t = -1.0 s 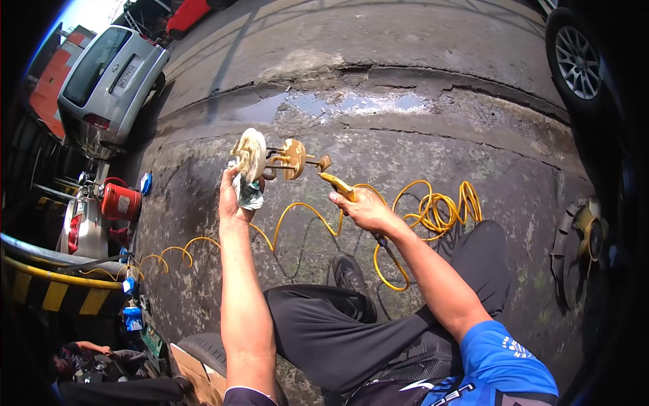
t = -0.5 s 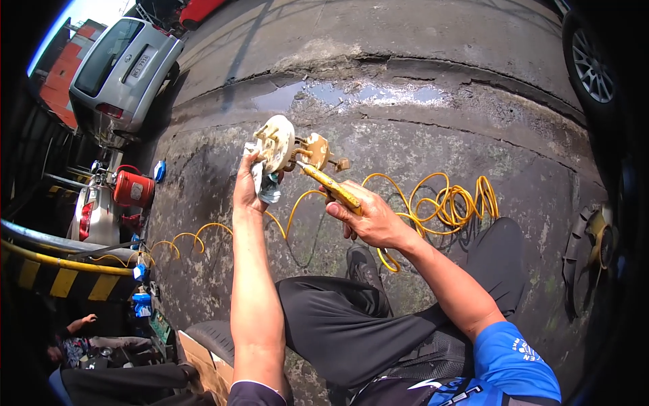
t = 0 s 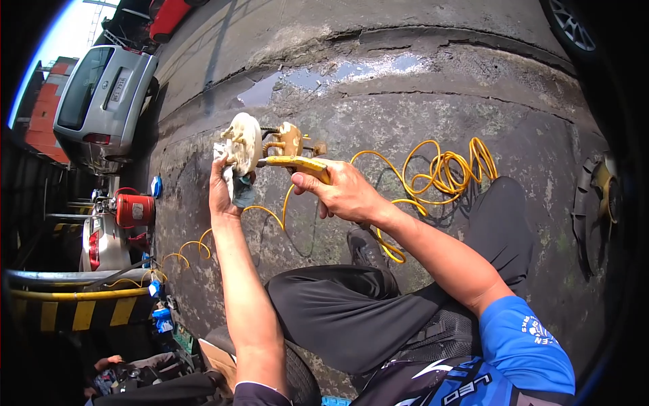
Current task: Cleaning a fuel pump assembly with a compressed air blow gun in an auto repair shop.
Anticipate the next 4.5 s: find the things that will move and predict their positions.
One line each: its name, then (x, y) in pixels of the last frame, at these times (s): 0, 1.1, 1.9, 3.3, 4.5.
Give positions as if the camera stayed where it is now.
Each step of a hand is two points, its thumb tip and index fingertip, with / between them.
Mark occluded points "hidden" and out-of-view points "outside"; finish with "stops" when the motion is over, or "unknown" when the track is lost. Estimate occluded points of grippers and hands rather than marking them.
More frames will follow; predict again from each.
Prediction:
yellow air blow gun: (302, 166) (272, 187) (271, 189) (262, 192) (276, 182)
dirty white rag: (235, 183) (222, 172) (225, 173) (221, 174) (229, 178)
right hand: (295, 178)/(297, 177) (267, 198)/(278, 197) (267, 199)/(279, 198) (254, 210)/(264, 199) (268, 194)/(275, 196)

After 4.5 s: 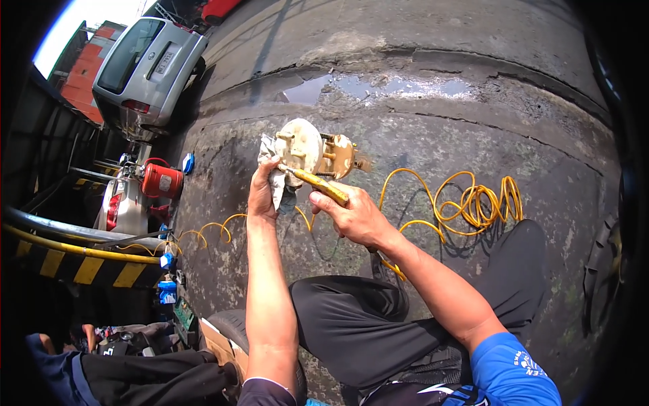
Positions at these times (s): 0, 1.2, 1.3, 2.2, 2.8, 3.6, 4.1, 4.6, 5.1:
cream and tan fuel pump assembly: (313, 150) (305, 153) (306, 152) (306, 154) (305, 155) (300, 158) stops
yellow air blow gun: (323, 187) (315, 194) (316, 193) (315, 197) (309, 200) (296, 202) stops
dirty white rag: (275, 173) (268, 168) (269, 167) (268, 168) (266, 169) (260, 172) stops
left hand: (274, 157)/(286, 150) (269, 160)/(278, 152) (270, 161)/(278, 152) (271, 162)/(279, 154) (268, 162)/(276, 155) (260, 164)/(271, 154) (255, 164)/(269, 156) unknown
right hand: (314, 197)/(319, 200) (308, 203)/(320, 208) (308, 204)/(321, 208) (306, 206)/(319, 207) (300, 208)/(314, 208) (290, 211)/(306, 212) stops

